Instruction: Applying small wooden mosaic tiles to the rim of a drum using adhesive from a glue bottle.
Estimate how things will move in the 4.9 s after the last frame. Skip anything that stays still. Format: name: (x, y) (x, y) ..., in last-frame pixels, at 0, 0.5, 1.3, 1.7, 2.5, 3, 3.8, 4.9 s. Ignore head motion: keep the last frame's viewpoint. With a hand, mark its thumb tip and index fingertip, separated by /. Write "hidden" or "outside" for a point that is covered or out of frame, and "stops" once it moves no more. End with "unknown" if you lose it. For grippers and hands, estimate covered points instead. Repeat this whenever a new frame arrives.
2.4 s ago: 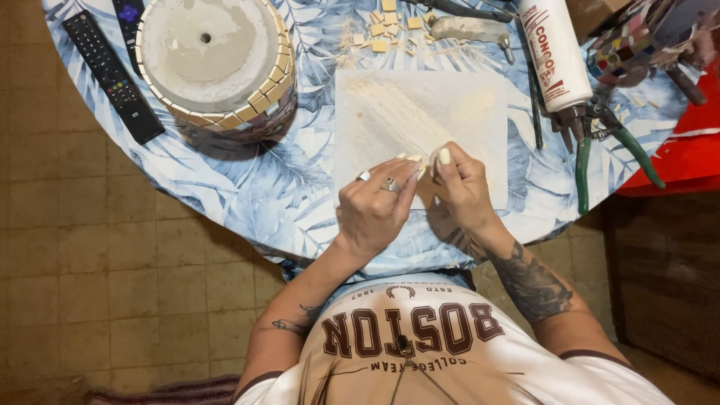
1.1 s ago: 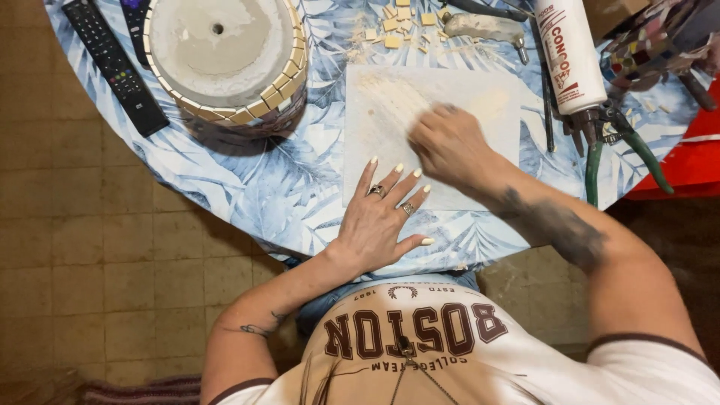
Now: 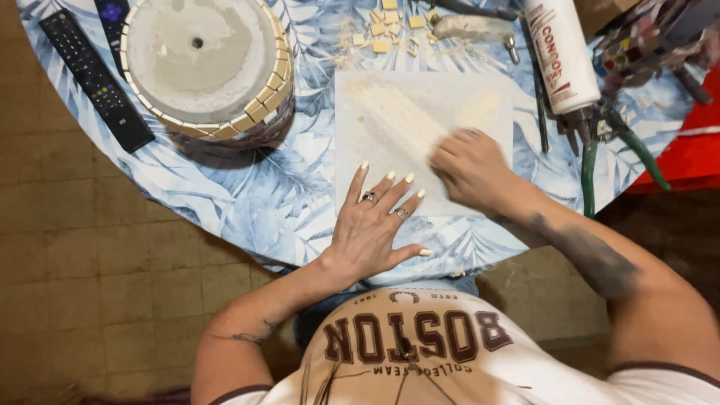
small cream mosaic tile: hidden hidden hidden hidden (461, 174) (442, 168) (429, 179) (432, 177)
left hand: (429, 250)/(420, 195) (427, 252)/(423, 198) (430, 253)/(421, 195) (430, 257)/(419, 197) (448, 216)/(448, 169) (441, 211)/(440, 166) (424, 199)/(425, 181) (415, 192)/(422, 175)
right hand: (428, 164)/(440, 169) (363, 102)/(371, 109) (387, 122)/(401, 125) (405, 137)/(418, 144) (467, 171)/(463, 191) (452, 162)/(443, 188) (436, 172)/(430, 200) (440, 173)/(419, 199)

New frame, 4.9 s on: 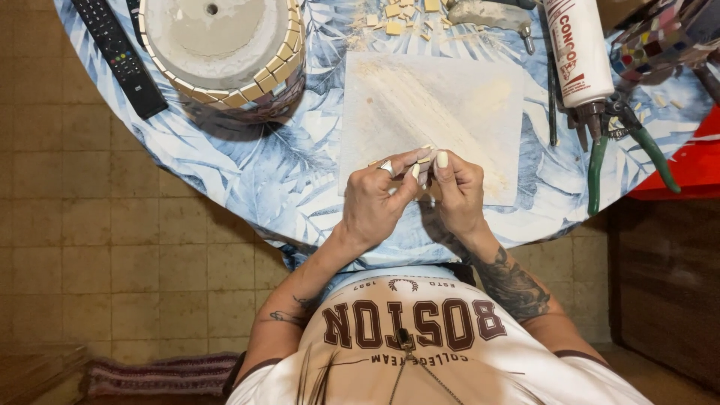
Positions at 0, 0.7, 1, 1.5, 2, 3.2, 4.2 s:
small cream mosaic tile: (432, 156) (421, 159) (423, 159) (419, 160) (405, 157) (373, 128) (413, 138)
left hand: (413, 169)/(422, 153) (411, 173)/(416, 157) (406, 167)/(410, 154) (406, 170)/(411, 156) (393, 175)/(398, 158) (373, 146)/(363, 130) (406, 153)/(404, 139)
right hand: (440, 153)/(418, 179) (428, 158)/(422, 185) (432, 154)/(418, 178) (427, 157)/(416, 175) (409, 153)/(406, 167) (384, 121)/(384, 123) (419, 130)/(427, 137)

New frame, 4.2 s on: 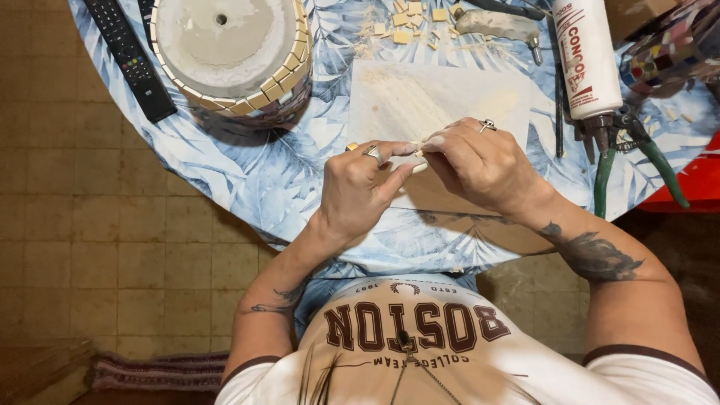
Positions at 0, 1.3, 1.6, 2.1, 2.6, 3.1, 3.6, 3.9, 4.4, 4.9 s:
small cream mosaic tile: (419, 150) (433, 159) (433, 156) (435, 160) (439, 161) stops
white glue bottle with red lettering: (587, 61) (587, 61) (587, 53) (643, 103) (646, 108) (620, 132) (614, 137) (613, 139) stops
left hand: (411, 164)/(409, 150) (425, 162)/(424, 160) (428, 158)/(427, 155) (431, 162)/(425, 160) (427, 162)/(424, 165) (436, 164)/(403, 192) (439, 163)/(418, 171) (439, 163)/(417, 177) (438, 163)/(423, 171) (441, 166)/(411, 189)
right hand: (425, 141)/(433, 148) (531, 90)/(558, 61) (568, 74)/(613, 69) (606, 134)/(623, 70) (620, 135)/(682, 62) (576, 164)/(619, 94) (572, 167)/(617, 101) (572, 172)/(617, 103) (570, 172)/(619, 108) (571, 173)/(622, 107)

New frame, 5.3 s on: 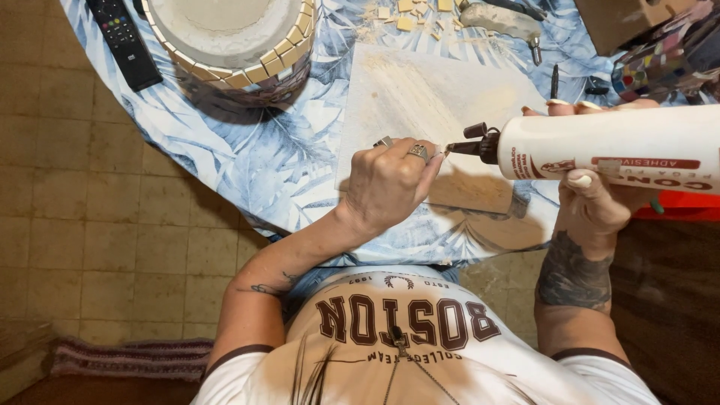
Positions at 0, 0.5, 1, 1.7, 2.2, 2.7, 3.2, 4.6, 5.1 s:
small cream mosaic tile: (446, 151) (447, 153) (441, 163) (331, 113) (290, 110) (247, 78) (226, 73) (235, 69) (239, 68)
white glue bottle with red lettering: (622, 145) (626, 144) (624, 61) (570, 55) stops
left hand: (442, 156)/(411, 179) (443, 161)/(429, 161) (435, 163)/(431, 167) (319, 123)/(324, 137) (284, 115)/(290, 133) (266, 134)/(260, 124) (260, 118)/(221, 78) (268, 114)/(233, 69) (265, 114)/(233, 67)
right hand: (573, 173)/(628, 114) (573, 169)/(621, 115) (564, 97)/(599, 68) (351, 110)/(340, 101) (290, 106)/(289, 106) (260, 77)/(256, 74) (238, 72)/(245, 70) (261, 103)/(249, 81) (266, 104)/(251, 80)

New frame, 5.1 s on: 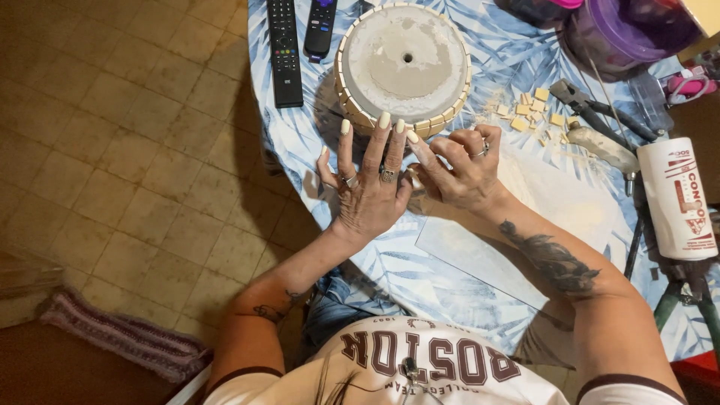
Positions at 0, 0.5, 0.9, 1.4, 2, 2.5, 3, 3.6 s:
left hand: (399, 167)/(406, 128) (397, 169)/(405, 130) (397, 169)/(405, 130) (399, 167)/(407, 127) (395, 168)/(402, 130) (395, 167)/(404, 130) (394, 168)/(404, 131) (387, 170)/(387, 143)
right hand: (418, 164)/(412, 141) (417, 167)/(414, 142) (415, 166)/(412, 137) (413, 167)/(411, 136) (414, 166)/(415, 139) (412, 168)/(413, 137) (410, 166)/(412, 137) (398, 167)/(406, 132)

